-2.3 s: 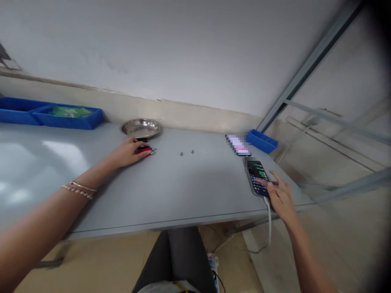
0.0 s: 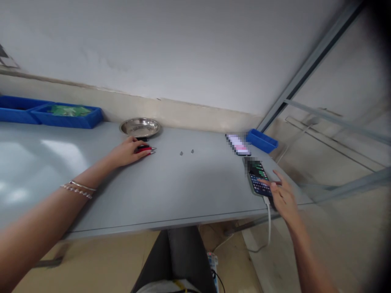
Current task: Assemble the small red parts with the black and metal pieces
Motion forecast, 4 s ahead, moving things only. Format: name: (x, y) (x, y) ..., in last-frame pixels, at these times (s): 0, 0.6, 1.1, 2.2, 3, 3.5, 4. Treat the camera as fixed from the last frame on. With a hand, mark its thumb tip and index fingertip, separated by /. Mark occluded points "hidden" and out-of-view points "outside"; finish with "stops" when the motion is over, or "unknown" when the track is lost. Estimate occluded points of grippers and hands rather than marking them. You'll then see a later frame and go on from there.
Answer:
right hand: (272, 185)/(259, 182) (273, 184)/(260, 180) (273, 184)/(261, 182) (279, 179)/(267, 178) (265, 187)/(270, 172) stops

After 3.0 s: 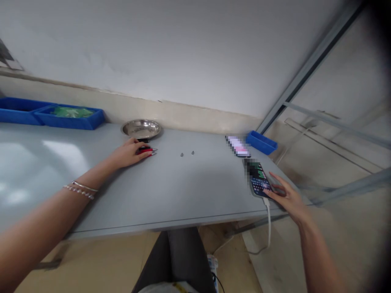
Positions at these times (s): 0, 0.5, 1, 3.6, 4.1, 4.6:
left hand: (152, 152)/(149, 148) (152, 152)/(148, 148) (152, 152)/(149, 149) (149, 150)/(148, 148) (147, 151)/(147, 148) (141, 148)/(143, 150)

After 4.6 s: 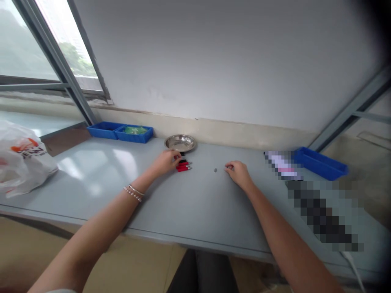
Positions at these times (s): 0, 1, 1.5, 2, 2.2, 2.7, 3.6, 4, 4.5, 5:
black pen: (183, 161) (183, 162) (187, 160) (201, 168) (202, 169) (180, 156) (182, 160) stops
red pen: (183, 169) (183, 169) (183, 169) (183, 169) (183, 169) (183, 169) (189, 175) (206, 169) stops
small metal pen tip: hidden (193, 174) (193, 174) (193, 174) (193, 174) (193, 174) (195, 176) (209, 169) stops
left hand: (180, 159)/(181, 160) (180, 164)/(181, 164) (185, 162)/(186, 161) (198, 170)/(199, 169) (198, 171)/(199, 170) (176, 158)/(178, 158) (186, 178)/(184, 178) (202, 172)/(201, 173) (201, 170)/(202, 172) (201, 168)/(203, 169)
right hand: (226, 169)/(223, 168) (226, 166)/(223, 166) (219, 167)/(217, 166) (207, 171)/(206, 169) (207, 171)/(206, 169) (228, 166)/(224, 165) (216, 166)/(215, 166) (207, 166)/(215, 177) (204, 169)/(210, 171) (204, 169)/(208, 169)

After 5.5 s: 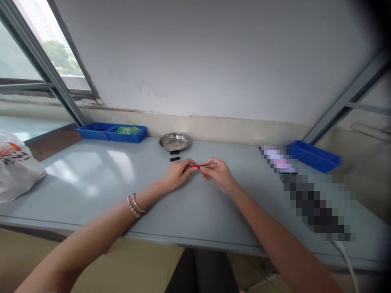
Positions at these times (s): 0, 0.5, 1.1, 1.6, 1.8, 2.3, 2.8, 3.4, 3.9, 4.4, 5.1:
red pen: (195, 167) (194, 170) (170, 154) (172, 159) stops
red pen: (177, 168) (177, 168) (177, 168) (177, 168) (177, 168) (177, 167) (195, 172) (196, 169) (189, 171) stops
small metal pen tip: (202, 166) (202, 168) (240, 157) (236, 169) stops
small metal pen tip: hidden hidden (184, 166) (184, 166) (184, 166) (192, 169) (201, 172) stops
left hand: (196, 169)/(196, 169) (198, 172)/(197, 168) (173, 154)/(172, 157) (175, 159)/(175, 160) (175, 161)/(175, 161) (175, 170)/(175, 169) (195, 175)/(196, 175) (194, 168)/(193, 172) (193, 165)/(184, 177) (195, 165)/(187, 174) (197, 171)/(193, 178)
right hand: (199, 168)/(203, 167) (199, 170)/(202, 168) (240, 158)/(237, 158) (239, 171)/(235, 171) (238, 172)/(235, 171) (232, 160)/(230, 161) (201, 170)/(205, 180) (201, 170)/(201, 174) (198, 171)/(197, 175) (200, 170)/(197, 172) (198, 169)/(200, 175)

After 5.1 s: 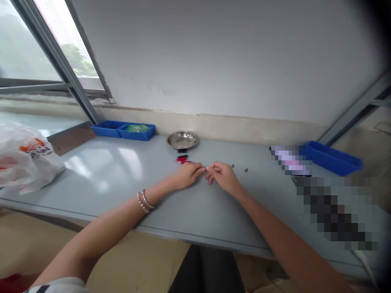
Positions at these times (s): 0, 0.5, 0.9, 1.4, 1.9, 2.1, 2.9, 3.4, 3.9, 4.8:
red pen: (200, 169) (182, 149) (187, 158) hidden hidden hidden (184, 161) (184, 161) (184, 161) hidden
red pen: (185, 162) (185, 162) (185, 162) (189, 168) (191, 171) (196, 166) (203, 171) (202, 170) stops
small metal pen tip: (208, 169) (211, 169) (218, 167) stops
small metal pen tip: (193, 161) (193, 161) (193, 161) (195, 166) (196, 172) (200, 167) (209, 170) (207, 170) (208, 170) (210, 167)
left hand: (204, 170)/(201, 176) (187, 155)/(182, 155) (187, 164)/(187, 163) (188, 162)/(187, 162) (192, 174)/(189, 172) (198, 170)/(194, 169) (204, 171)/(199, 180) (205, 169)/(200, 175) (203, 165)/(200, 179) (203, 162)/(195, 176)
right hand: (206, 168)/(208, 173) (211, 172)/(209, 170) (221, 171)/(216, 172) (223, 172)/(219, 176) (225, 171)/(219, 172) (213, 167)/(215, 168) (207, 172)/(210, 176) (208, 169)/(209, 178) (207, 170)/(207, 172) (207, 168)/(211, 171)

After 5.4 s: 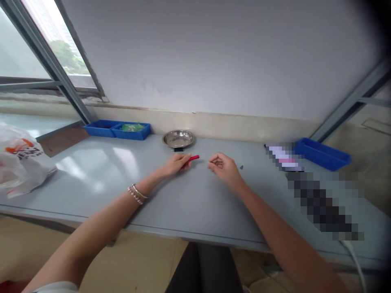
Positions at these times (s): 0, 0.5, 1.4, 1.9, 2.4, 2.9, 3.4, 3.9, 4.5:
red pen: (193, 158) (188, 164) (184, 159) (185, 161) (186, 161) (197, 164) (200, 167) stops
small metal pen tip: (241, 167) (241, 167) (239, 165) (238, 164) (239, 165) (218, 161) (207, 166) stops
small metal pen tip: (210, 163) (217, 169) (218, 169) (218, 169) (218, 169) (218, 169) hidden hidden hidden
left hand: (193, 154)/(188, 168) (186, 166)/(184, 164) (181, 161)/(180, 161) (183, 163)/(182, 163) (184, 163)/(182, 163) (196, 165)/(194, 165) (199, 169)/(197, 168) stops
right hand: (207, 163)/(211, 164) (219, 170)/(216, 174) (235, 165)/(238, 163) (242, 167)/(237, 167) (242, 168)/(237, 166) (218, 162)/(218, 162) (205, 170)/(207, 167) stops

